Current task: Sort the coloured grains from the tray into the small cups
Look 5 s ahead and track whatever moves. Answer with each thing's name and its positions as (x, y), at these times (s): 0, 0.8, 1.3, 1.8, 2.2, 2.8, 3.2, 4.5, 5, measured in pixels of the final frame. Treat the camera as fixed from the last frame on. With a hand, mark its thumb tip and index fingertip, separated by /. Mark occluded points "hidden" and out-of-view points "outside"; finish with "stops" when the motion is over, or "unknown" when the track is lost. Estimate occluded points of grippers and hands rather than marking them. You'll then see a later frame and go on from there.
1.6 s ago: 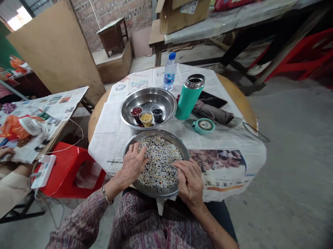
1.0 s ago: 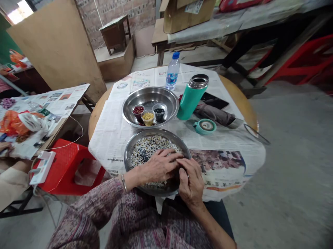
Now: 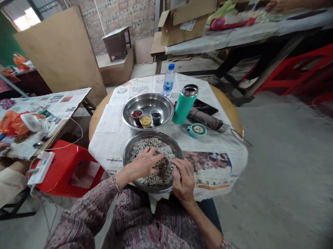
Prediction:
left hand: (158, 170)/(165, 159) (160, 175)/(167, 176) (150, 159)/(147, 143) (155, 173)/(156, 174) (146, 167)/(152, 168) (156, 161)/(160, 164) (141, 168)/(143, 171) (135, 152)/(139, 153) (133, 150)/(138, 146)
right hand: (176, 170)/(171, 162) (176, 170)/(170, 163) (176, 170)/(170, 163) (176, 170)/(169, 164) (176, 170)/(169, 164) (176, 170)/(169, 164) (175, 170)/(168, 165) (152, 182)/(151, 187) (140, 158)/(139, 150)

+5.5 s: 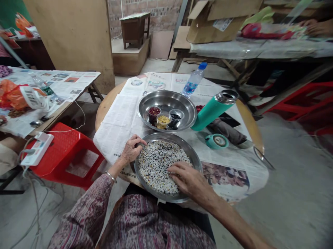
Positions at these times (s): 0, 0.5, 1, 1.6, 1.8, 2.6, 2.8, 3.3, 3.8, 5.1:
right hand: (170, 174)/(165, 174) (163, 181)/(157, 180) (171, 154)/(167, 152) (159, 158)/(151, 155) (159, 157)/(160, 151) (168, 171)/(162, 173) (161, 163)/(158, 154) (146, 162)/(142, 165) (163, 173)/(159, 175) (157, 162)/(152, 163)

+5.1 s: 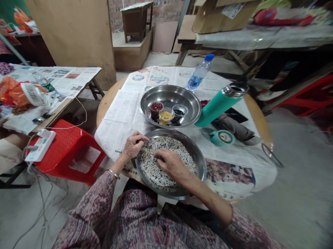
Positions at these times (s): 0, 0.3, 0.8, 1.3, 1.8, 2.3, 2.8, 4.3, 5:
right hand: (159, 159)/(154, 160) (154, 174)/(152, 176) (170, 167)/(164, 168) (166, 152)/(163, 154) (161, 158)/(153, 158) (157, 162)/(151, 163) (170, 153)/(162, 151) (153, 175)/(148, 173) (154, 167)/(148, 165)

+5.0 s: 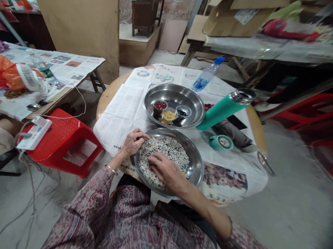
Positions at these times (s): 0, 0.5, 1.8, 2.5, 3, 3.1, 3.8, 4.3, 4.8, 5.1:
left hand: (143, 139)/(150, 139) (143, 139)/(150, 139) (142, 138)/(149, 138) (170, 174)/(181, 160) (160, 173)/(160, 175) (157, 180)/(154, 183) (167, 165)/(171, 162) (175, 185)/(180, 190) (159, 147)/(159, 146) (167, 179)/(169, 168)
right hand: (153, 165)/(146, 163) (153, 150)/(151, 148) (173, 156)/(167, 155) (191, 177)/(185, 173) stops

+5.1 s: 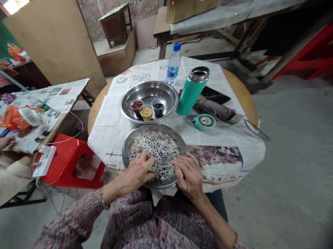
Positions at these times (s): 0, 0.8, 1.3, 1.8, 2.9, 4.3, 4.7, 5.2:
left hand: (155, 174)/(156, 163) (167, 152)/(172, 150) (157, 172)/(158, 164) (158, 163)/(158, 167) (143, 167)/(146, 171) (141, 169)/(146, 170) stops
right hand: (177, 167)/(169, 165) (178, 167)/(170, 162) (179, 168)/(172, 158) (180, 166)/(177, 155) (180, 167)/(172, 161) (178, 163)/(176, 154) (176, 161)/(177, 153) (181, 153)/(184, 145)

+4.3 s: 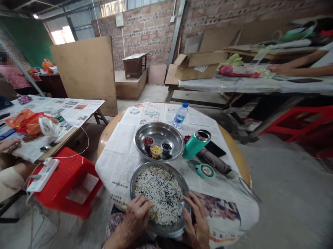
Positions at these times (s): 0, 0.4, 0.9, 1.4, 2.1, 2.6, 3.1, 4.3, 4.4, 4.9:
left hand: (149, 207)/(154, 209) (150, 206)/(155, 209) (152, 206)/(156, 208) (151, 205)/(156, 207) (153, 202)/(157, 205) (155, 164)/(156, 166) (158, 148)/(158, 150) (167, 186)/(167, 170) (168, 187)/(170, 177) (161, 209)/(164, 210)
right hand: (185, 209)/(184, 198) (184, 206)/(184, 197) (189, 199)/(191, 190) (187, 194)/(188, 187) (188, 192)/(190, 185) (188, 191)/(189, 185) stops

